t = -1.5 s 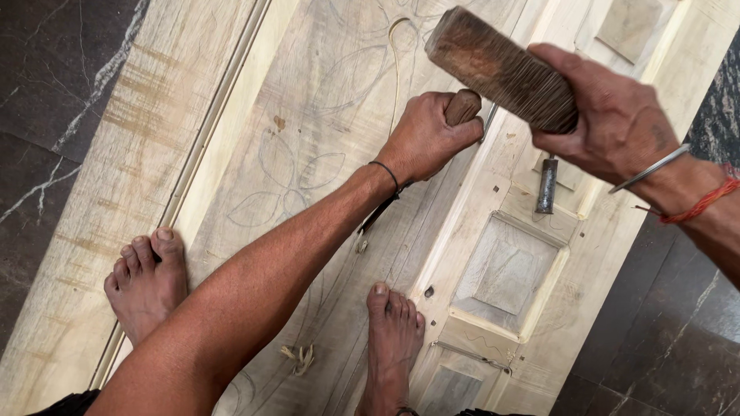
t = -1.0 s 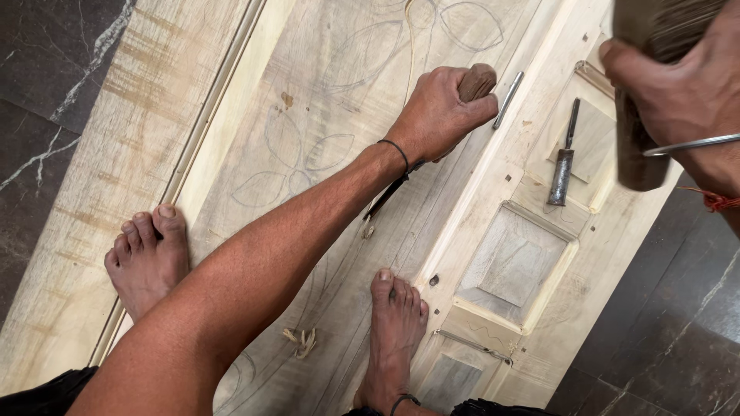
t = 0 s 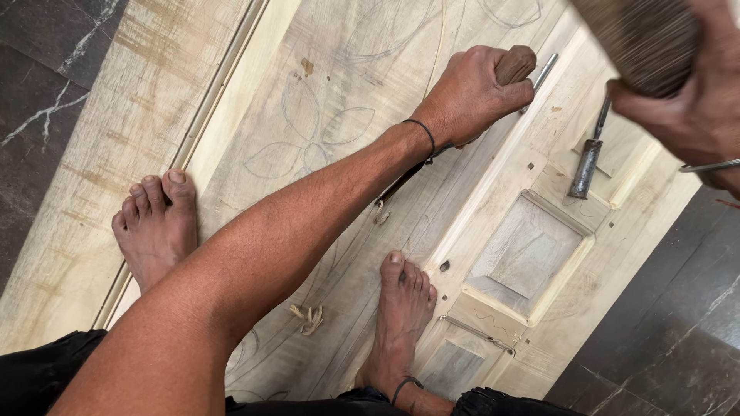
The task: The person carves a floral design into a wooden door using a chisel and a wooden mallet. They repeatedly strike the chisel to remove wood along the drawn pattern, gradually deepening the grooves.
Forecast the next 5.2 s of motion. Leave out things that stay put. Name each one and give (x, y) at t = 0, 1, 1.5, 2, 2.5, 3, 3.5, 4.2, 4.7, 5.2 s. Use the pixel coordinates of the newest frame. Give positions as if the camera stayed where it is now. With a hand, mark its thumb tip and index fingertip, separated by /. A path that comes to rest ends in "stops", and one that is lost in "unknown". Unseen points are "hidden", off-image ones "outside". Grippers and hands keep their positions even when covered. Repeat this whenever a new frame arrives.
wooden-handled carving chisel: (451, 134) (451, 144) (449, 142) (445, 150) (443, 153) (440, 153) (439, 157) (437, 164) (436, 172) (433, 175)
wooden block mallet: (653, 40) (576, 69) (657, 59) (655, 85) (569, 76) (666, 70) (636, 88) (647, 112) (558, 93) (629, 77)
left hand: (526, 91)/(507, 104) (528, 104)/(500, 113) (523, 101)/(500, 111) (519, 110)/(494, 120) (513, 114)/(489, 123) (512, 112)/(488, 123) (512, 121)/(483, 131) (509, 128)/(483, 139) (509, 141)/(482, 150) (506, 143)/(479, 152)
right hand: (601, 90)/(642, 2) (582, 120)/(608, 42) (603, 107)/(646, 40) (581, 105)/(628, 58) (591, 135)/(612, 66) (591, 115)/(623, 36) (582, 130)/(613, 53) (585, 115)/(622, 38) (575, 151)/(595, 83) (574, 145)/(609, 72)

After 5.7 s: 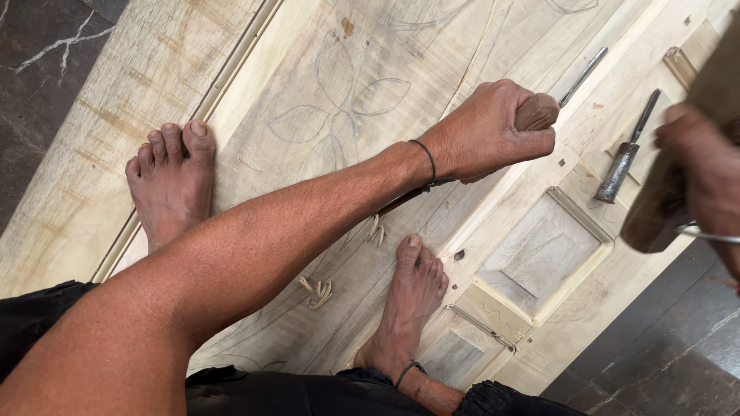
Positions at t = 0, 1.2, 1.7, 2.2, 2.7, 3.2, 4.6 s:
wooden-handled carving chisel: (462, 165) (451, 180) (448, 185) (449, 188) (448, 191) (442, 192) (438, 191)
wooden block mallet: (697, 133) (591, 125) (588, 131) (704, 145) (668, 169) (582, 148) (657, 177)
left hand: (547, 138)/(504, 143) (541, 155)/(502, 164) (537, 164)/(495, 176) (532, 178)/(496, 180) (526, 179)/(493, 183) (522, 173)/(483, 178) (515, 169)/(480, 165)
right hand: (623, 147)/(683, 82) (606, 182)/(645, 108) (585, 192)/(620, 115) (611, 191)/(681, 114) (612, 189)/(673, 155) (578, 209)/(622, 141) (594, 187)/(643, 163)

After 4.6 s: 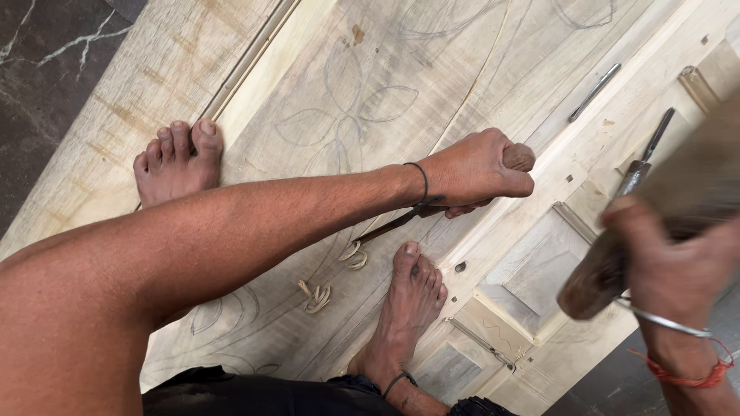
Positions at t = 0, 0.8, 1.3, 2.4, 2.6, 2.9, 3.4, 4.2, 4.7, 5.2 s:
wooden-handled carving chisel: (443, 203) (441, 205) (435, 210) (408, 205) (441, 142) (485, 39) (488, 64) outside outside outside
wooden block mallet: (671, 202) (589, 180) (592, 187) (537, 177) (555, 208) (537, 222) (528, 224) (536, 217) (708, 287) outside
left hand: (522, 186)/(486, 180) (520, 190)/(487, 188) (515, 191)/(480, 191) (484, 170)/(469, 179) (529, 69)/(509, 86) outside outside unknown
right hand: (604, 209)/(657, 187) (563, 232)/(610, 173) (572, 239)/(622, 176) (518, 228)/(554, 173) (522, 227)/(567, 189) (505, 238)/(546, 205) (501, 238)/(542, 211) (510, 228)/(547, 202) (644, 296)/(718, 263) outside

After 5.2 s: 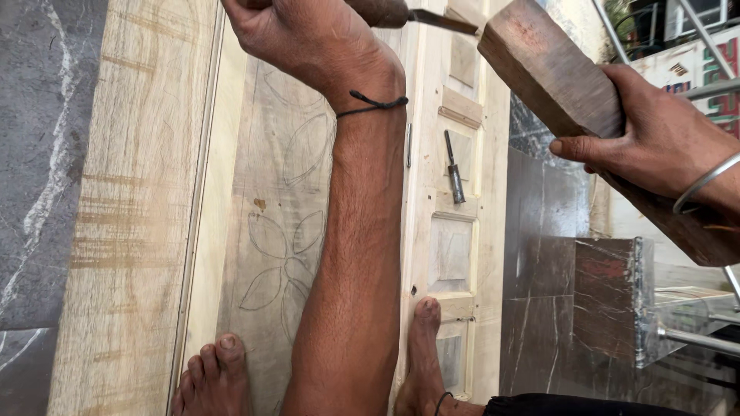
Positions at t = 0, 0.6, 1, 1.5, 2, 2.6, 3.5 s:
wooden-handled carving chisel: (372, 9) outside outside (263, 14) (262, 40) (246, 68) (256, 64)
wooden block mallet: (587, 116) (490, 77) (445, 80) (378, 24) (330, 1) (387, 30) hidden
left hand: outside outside outside outside outside (175, 11)/(191, 49) (208, 9)/(225, 42)
right hand: (563, 153)/(599, 85) (496, 114)/(493, 52) (457, 114)/(452, 62) (396, 56)/(384, 4) (350, 39)/outside (388, 54)/(389, 13) (329, 23)/outside

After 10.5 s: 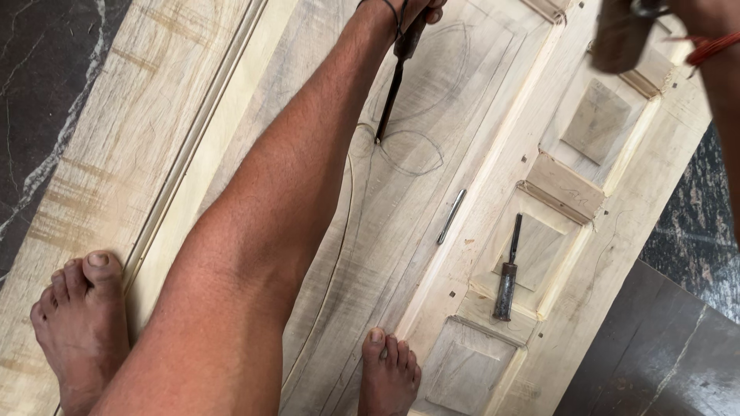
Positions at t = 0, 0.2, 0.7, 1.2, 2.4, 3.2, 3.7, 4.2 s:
wooden-handled carving chisel: hidden (413, 40) (427, 45) (434, 57) (430, 61) (423, 67) stops
wooden block mallet: (624, 29) (631, 33) (648, 43) (604, 7) hidden (648, 46) hidden hidden

